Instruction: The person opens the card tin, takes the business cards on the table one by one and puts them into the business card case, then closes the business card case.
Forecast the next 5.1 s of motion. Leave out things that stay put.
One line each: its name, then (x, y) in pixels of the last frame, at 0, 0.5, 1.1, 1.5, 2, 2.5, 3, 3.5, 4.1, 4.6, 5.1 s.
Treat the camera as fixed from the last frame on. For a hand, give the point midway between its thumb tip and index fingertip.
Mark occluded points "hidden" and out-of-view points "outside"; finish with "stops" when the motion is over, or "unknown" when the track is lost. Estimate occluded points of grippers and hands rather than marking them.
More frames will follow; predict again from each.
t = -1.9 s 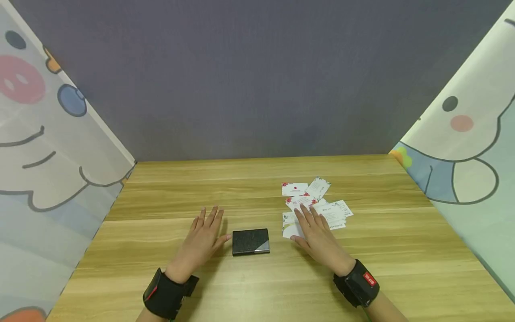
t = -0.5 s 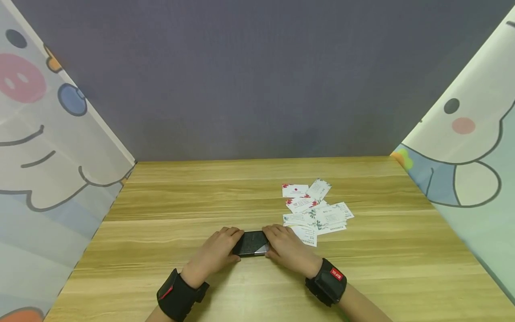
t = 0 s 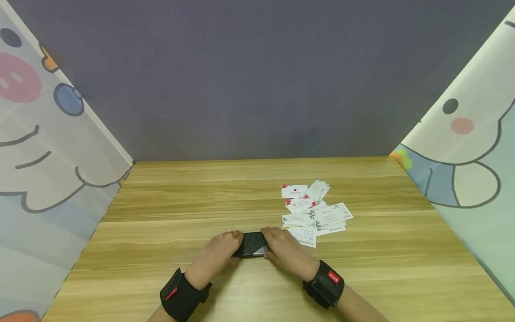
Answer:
white business card with yellow curve: (302, 236) (302, 236) (302, 236) (302, 236) (302, 236) (298, 235) (294, 234) (292, 235) (293, 235) (293, 234) (289, 228)
left hand: (237, 255) (236, 255) (237, 232) (233, 222) (234, 235) (233, 240) (233, 240) unknown
right hand: (261, 247) (261, 247) (262, 243) (261, 244) (262, 247) (277, 240) (301, 236) (300, 238) (302, 239) (302, 234) (298, 222)

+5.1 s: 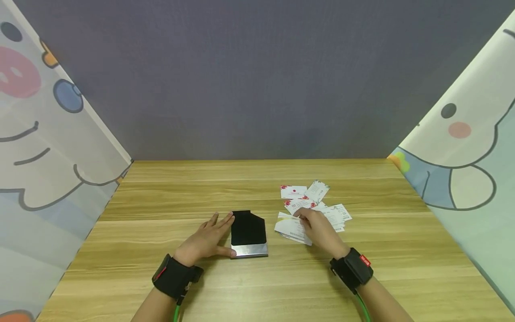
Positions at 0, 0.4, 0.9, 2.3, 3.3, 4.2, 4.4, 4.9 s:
white business card with yellow curve: (291, 228) (273, 216) (253, 218) (248, 238) stops
right hand: (298, 222) (280, 213) (258, 214) (251, 235) (250, 243) (293, 230) (298, 233) (300, 235)

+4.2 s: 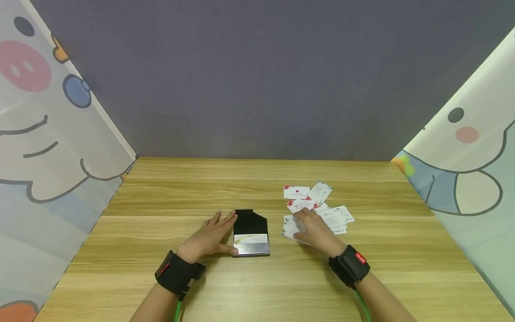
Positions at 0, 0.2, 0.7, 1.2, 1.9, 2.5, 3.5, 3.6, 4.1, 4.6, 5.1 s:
white business card with green leaves: (294, 232) (294, 231) (296, 231) (297, 231) (297, 232) (290, 225) (255, 222) (253, 223) (251, 230) (251, 236) (250, 239)
right hand: (294, 230) (299, 233) (302, 236) (302, 235) (305, 225) (297, 219) (261, 216) (258, 217) (253, 223) (252, 231) (252, 238)

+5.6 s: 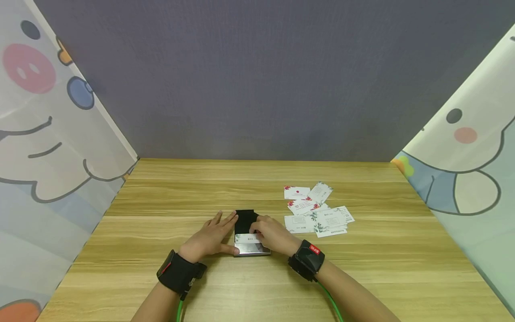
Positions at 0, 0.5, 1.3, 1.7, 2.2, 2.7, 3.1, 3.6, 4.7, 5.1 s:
right hand: (252, 240) (254, 240) (298, 223) (305, 224) (306, 226) (306, 226) (306, 227) (304, 228) (304, 222) (299, 217)

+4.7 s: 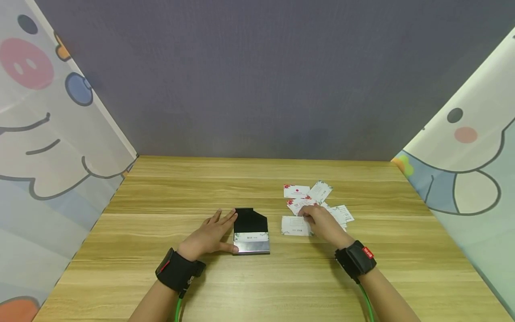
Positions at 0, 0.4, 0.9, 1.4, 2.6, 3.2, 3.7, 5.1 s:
white business card with small leaf motif: (297, 226) (291, 221) (277, 218) (260, 218) (250, 232) (250, 236) stops
right hand: (304, 221) (298, 216) (285, 213) (267, 214) (253, 227) (253, 234) (253, 237) (310, 218)

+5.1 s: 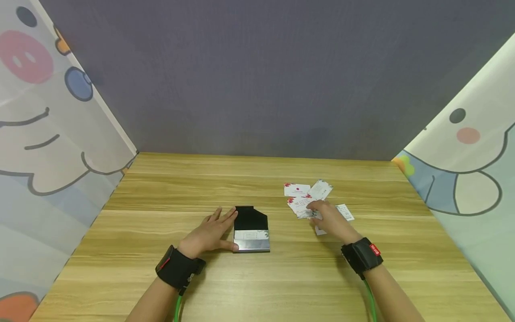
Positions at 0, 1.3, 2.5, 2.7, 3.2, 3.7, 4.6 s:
white business card with leafy corners: hidden (328, 215) (326, 216) (324, 216) (312, 215) (302, 214) (276, 213)
right hand: (311, 217) (331, 218) (331, 212) (329, 211) (317, 210) (304, 209) (277, 208)

